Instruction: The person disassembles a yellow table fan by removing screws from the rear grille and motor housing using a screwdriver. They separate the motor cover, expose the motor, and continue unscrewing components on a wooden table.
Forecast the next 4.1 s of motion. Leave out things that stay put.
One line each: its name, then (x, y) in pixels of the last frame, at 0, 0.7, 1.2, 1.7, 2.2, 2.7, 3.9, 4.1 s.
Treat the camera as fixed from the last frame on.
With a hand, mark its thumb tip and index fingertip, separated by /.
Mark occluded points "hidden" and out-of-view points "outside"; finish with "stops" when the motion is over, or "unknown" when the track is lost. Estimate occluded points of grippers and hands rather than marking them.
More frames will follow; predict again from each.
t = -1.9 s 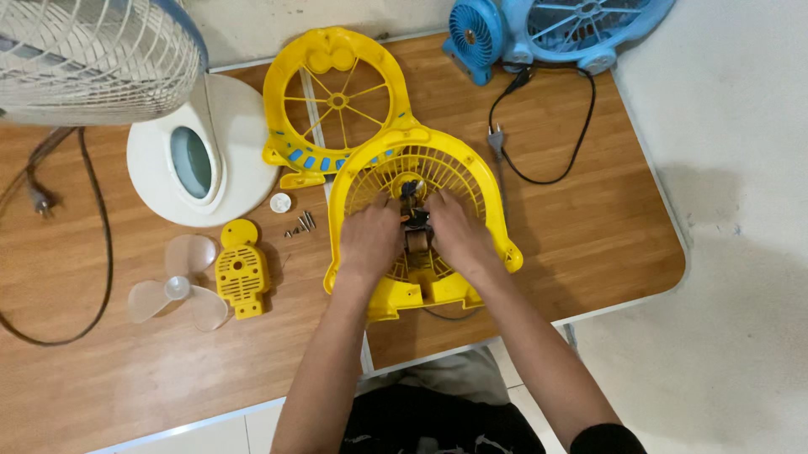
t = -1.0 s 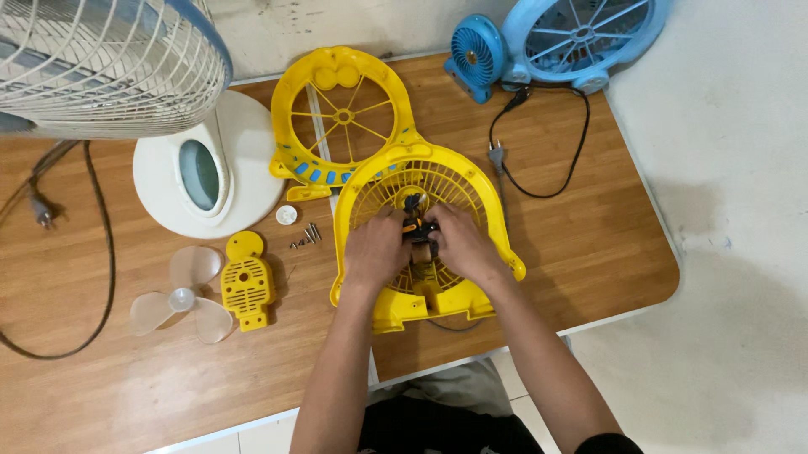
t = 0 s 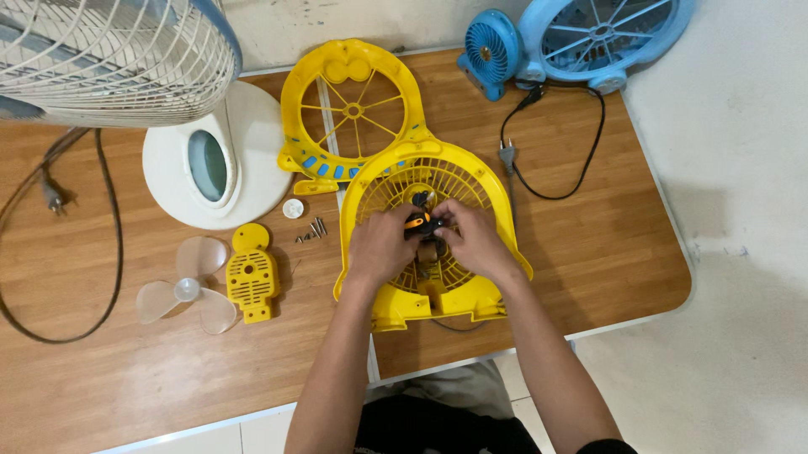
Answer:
black and orange screwdriver: (414, 223) (402, 223) (329, 230) (244, 248) (247, 245) (248, 251) (243, 259) (238, 257)
black motor bracket: (433, 224) (427, 216) (356, 218) (276, 231) (276, 233) (275, 237) (270, 242) (266, 239)
left hand: (419, 235)/(419, 213) (427, 233)/(417, 210) (356, 238)/(342, 215) (264, 252)/(251, 234) (263, 251)/(251, 235) (263, 256)/(252, 240) (259, 264)/(243, 248) (254, 260)/(239, 245)
right hand: (436, 229)/(435, 215) (441, 222)/(438, 204) (367, 215)/(362, 209) (305, 207)/(296, 197) (297, 214)/(294, 208) (308, 242)/(305, 239) (300, 250)/(305, 243) (305, 243)/(301, 236)

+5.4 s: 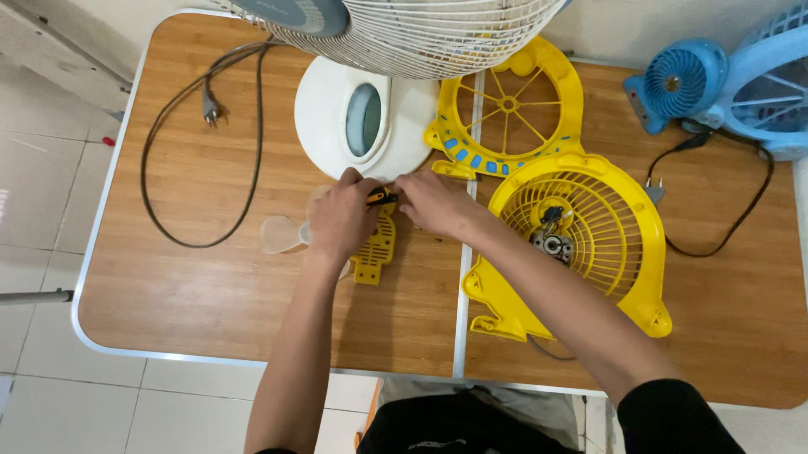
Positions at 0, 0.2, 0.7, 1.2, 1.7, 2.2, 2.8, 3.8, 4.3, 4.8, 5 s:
black and orange screwdriver: (376, 198) (383, 194) (387, 188) (510, 210) (568, 255) (570, 256) (569, 240) (367, 232) (374, 234) stops
metal motor rotor with shaft: (553, 245) (553, 245) (553, 245) hidden hidden hidden hidden (371, 225) (379, 227) (373, 228) (372, 228)
left hand: (371, 208)/(379, 188) (379, 204)/(385, 190) (395, 195)/(391, 175) (517, 224)/(516, 196) (568, 277)/(560, 247) (570, 273)/(564, 245) (587, 252)/(579, 219) (375, 239)/(369, 216) (381, 245)/(372, 219) (375, 249)/(367, 208) (377, 248)/(367, 206)
right hand: (403, 210)/(399, 191) (407, 204)/(405, 188) (408, 196)/(410, 189) (522, 219)/(523, 197) (579, 260)/(573, 246) (576, 260)/(576, 245) (578, 221)/(587, 222) (396, 250)/(391, 220) (404, 248)/(396, 221) (421, 247)/(415, 238) (421, 247)/(419, 241)

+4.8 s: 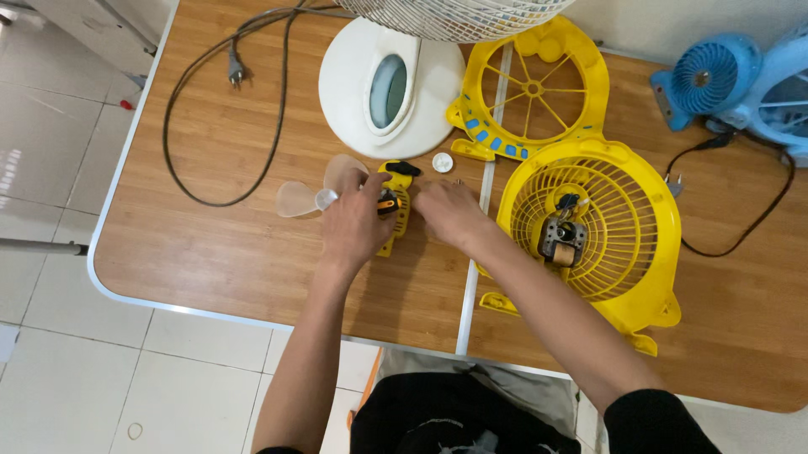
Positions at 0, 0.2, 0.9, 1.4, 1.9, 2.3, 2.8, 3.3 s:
black and orange screwdriver: (388, 204) (388, 206) (434, 194) (463, 233) (471, 240) stops
left hand: (389, 218)/(384, 176) (392, 217)/(384, 174) (433, 220)/(429, 173) (449, 244)/(462, 223) (459, 247)/(469, 228) (511, 224)/(520, 194) (625, 202)/(623, 196) (597, 204)/(596, 196)
right hand: (434, 221)/(428, 212) (434, 222)/(432, 216) (464, 189)/(456, 177) (547, 212)/(545, 205) (591, 223)/(588, 213) (605, 227)/(602, 216) (611, 217)/(613, 207) (583, 264)/(588, 237)

